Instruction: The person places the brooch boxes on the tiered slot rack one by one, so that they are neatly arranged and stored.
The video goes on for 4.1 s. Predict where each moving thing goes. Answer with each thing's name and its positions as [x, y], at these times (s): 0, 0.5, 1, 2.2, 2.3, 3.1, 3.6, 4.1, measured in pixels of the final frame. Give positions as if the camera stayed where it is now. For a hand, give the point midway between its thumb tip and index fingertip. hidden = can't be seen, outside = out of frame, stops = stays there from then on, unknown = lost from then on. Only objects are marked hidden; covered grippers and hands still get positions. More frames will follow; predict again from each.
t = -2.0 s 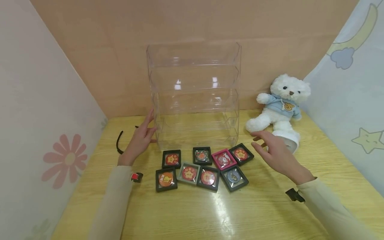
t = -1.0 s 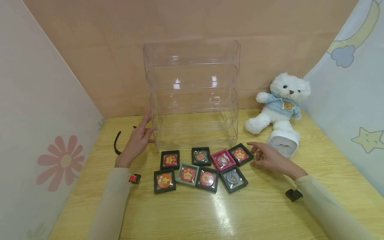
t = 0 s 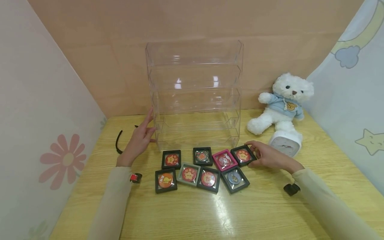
black brooch box with red badge: [244, 155] [245, 158] [248, 159] [253, 156] [252, 154] [233, 144] [222, 139] [212, 133]
right hand: [250, 156] [255, 157] [259, 158] [266, 152] [266, 151] [247, 142] [236, 136] [225, 128]

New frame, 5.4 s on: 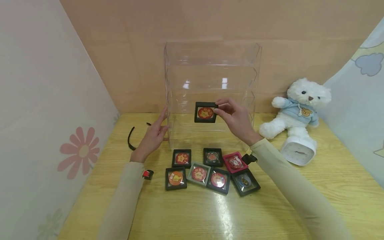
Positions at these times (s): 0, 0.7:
black brooch box with red badge: [206, 113] [197, 100]
right hand: [218, 107] [209, 94]

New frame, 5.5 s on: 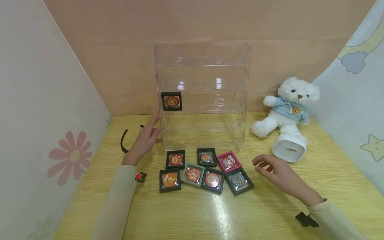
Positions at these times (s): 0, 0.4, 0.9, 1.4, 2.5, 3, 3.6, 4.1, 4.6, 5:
black brooch box with blue badge: [239, 181] [239, 181] [239, 181] [239, 181] [237, 183] [240, 184] [242, 184] [242, 184] [242, 178] [241, 173]
right hand: [258, 167] [257, 181] [252, 182] [250, 182] [247, 184] [250, 186] [254, 181] [255, 179] [256, 175] [255, 171]

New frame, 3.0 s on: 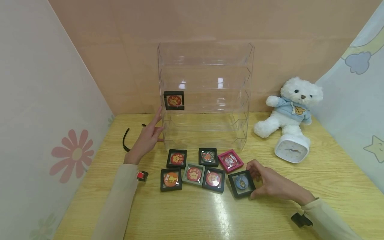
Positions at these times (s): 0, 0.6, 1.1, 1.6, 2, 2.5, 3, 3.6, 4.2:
black brooch box with blue badge: [242, 184] [244, 185] [244, 184] [244, 178] [243, 173] [238, 165] [231, 153] [222, 137] [212, 120]
right hand: [252, 186] [256, 181] [257, 180] [259, 175] [258, 171] [253, 164] [247, 152] [236, 135] [226, 115]

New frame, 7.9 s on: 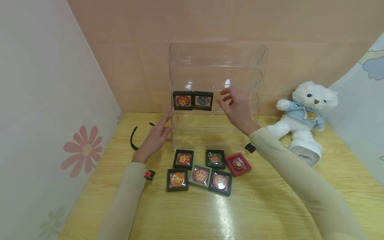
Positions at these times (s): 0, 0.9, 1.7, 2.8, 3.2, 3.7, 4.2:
right hand: [222, 96] [250, 122] [263, 156] [253, 166] [248, 165] stops

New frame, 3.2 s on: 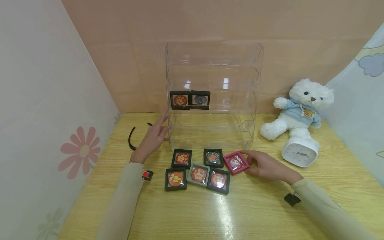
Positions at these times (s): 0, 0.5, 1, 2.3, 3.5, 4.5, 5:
pink brooch box: [236, 163] [236, 162] [236, 163] [240, 167] [243, 162] [241, 135] [235, 119]
right hand: [246, 163] [245, 164] [245, 164] [250, 169] [254, 157] [256, 132] [250, 115]

